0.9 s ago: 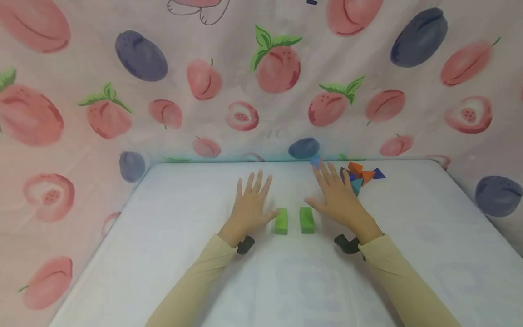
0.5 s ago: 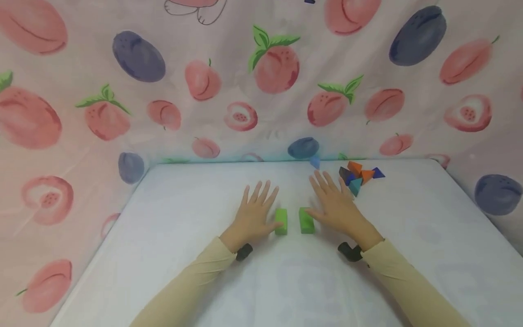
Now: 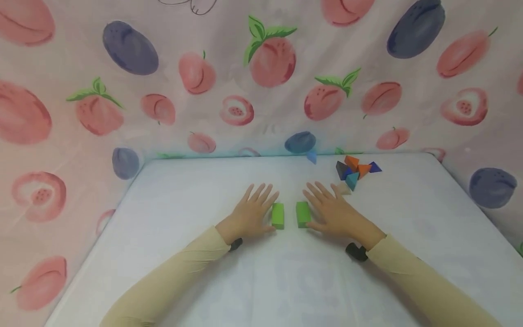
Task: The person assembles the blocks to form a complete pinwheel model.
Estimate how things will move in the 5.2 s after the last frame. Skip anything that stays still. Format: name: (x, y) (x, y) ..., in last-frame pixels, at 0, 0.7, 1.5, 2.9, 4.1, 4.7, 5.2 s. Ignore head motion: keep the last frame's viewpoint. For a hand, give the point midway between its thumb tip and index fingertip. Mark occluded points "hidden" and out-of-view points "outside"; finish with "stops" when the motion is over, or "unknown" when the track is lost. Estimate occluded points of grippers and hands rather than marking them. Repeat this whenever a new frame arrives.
green rectangular block: (278, 215) (278, 216) (286, 227) (284, 221) (284, 227) stops
green rectangular block: (303, 214) (303, 215) (300, 209) (282, 199) (281, 204) stops
left hand: (278, 210) (278, 214) (284, 227) (280, 222) stops
right hand: (306, 208) (306, 213) (303, 208) (288, 200) (288, 206) (293, 206) (332, 192)

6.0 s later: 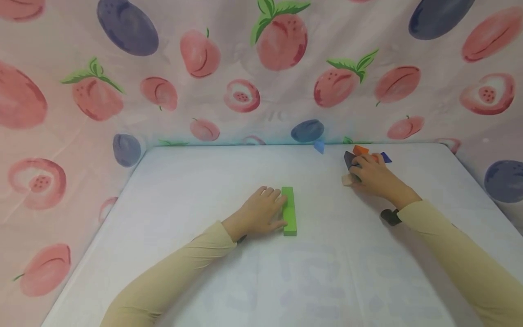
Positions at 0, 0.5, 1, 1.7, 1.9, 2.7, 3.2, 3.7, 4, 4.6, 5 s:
beige triangular block: (346, 180) (346, 185) (345, 186) (320, 182) (320, 182) (318, 184) (326, 187) (340, 183) (339, 184) (318, 179) (298, 177)
right hand: (354, 179) (353, 188) (351, 187) (323, 181) (322, 182) (323, 185) (330, 186) (345, 185) (342, 183) (319, 178) (300, 177)

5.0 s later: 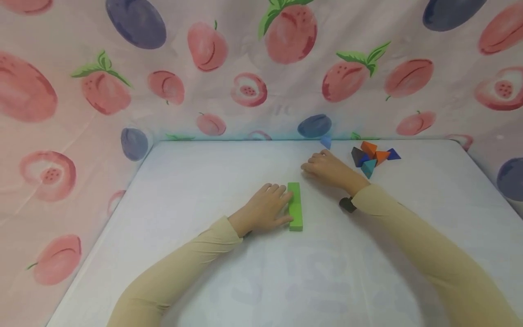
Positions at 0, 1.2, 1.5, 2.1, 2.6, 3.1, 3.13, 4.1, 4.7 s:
beige triangular block: (305, 173) (291, 181) stops
right hand: (306, 172) (295, 181) stops

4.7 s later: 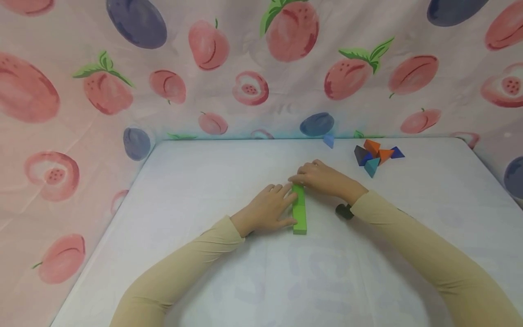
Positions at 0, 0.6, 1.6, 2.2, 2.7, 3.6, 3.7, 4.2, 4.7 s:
orange triangular block: (385, 155) (385, 155) (385, 154) (386, 156) (386, 156) (396, 180) (392, 183) (378, 185) (370, 183)
right hand: (297, 184) (307, 177) (385, 157) (384, 159) (382, 160) (388, 183) (384, 186) (372, 185) (374, 186)

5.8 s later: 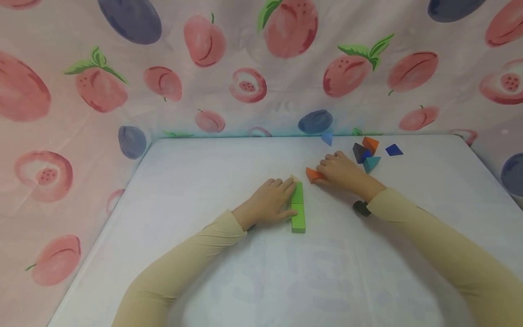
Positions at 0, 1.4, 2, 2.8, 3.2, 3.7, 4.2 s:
orange triangular block: (314, 174) (301, 178) stops
dark blue triangular block: (394, 150) (394, 150) (394, 150) (394, 152) (394, 149) (387, 161) (376, 167)
teal triangular block: (371, 163) (371, 163) (371, 163) (371, 163) (371, 163) (371, 163) (361, 171)
right hand: (319, 179) (306, 181) (308, 179) (391, 156) (394, 151) (385, 161) (373, 169)

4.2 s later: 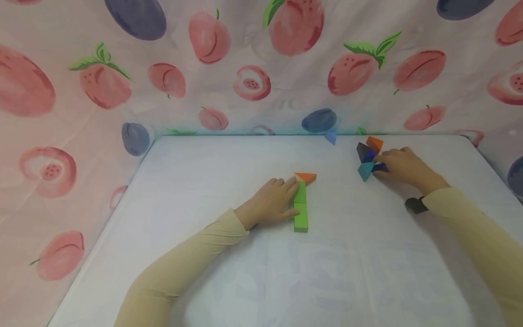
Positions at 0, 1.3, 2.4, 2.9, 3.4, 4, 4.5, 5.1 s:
dark blue triangular block: (380, 167) (340, 163) (343, 164) (338, 159) hidden hidden hidden (338, 159)
teal triangular block: (365, 171) (335, 173) (335, 173) (335, 173) (334, 172) (308, 163) (296, 161) (296, 162)
right hand: (377, 169) (342, 164) (347, 165) (342, 161) (334, 174) (308, 164) (294, 162) (340, 158)

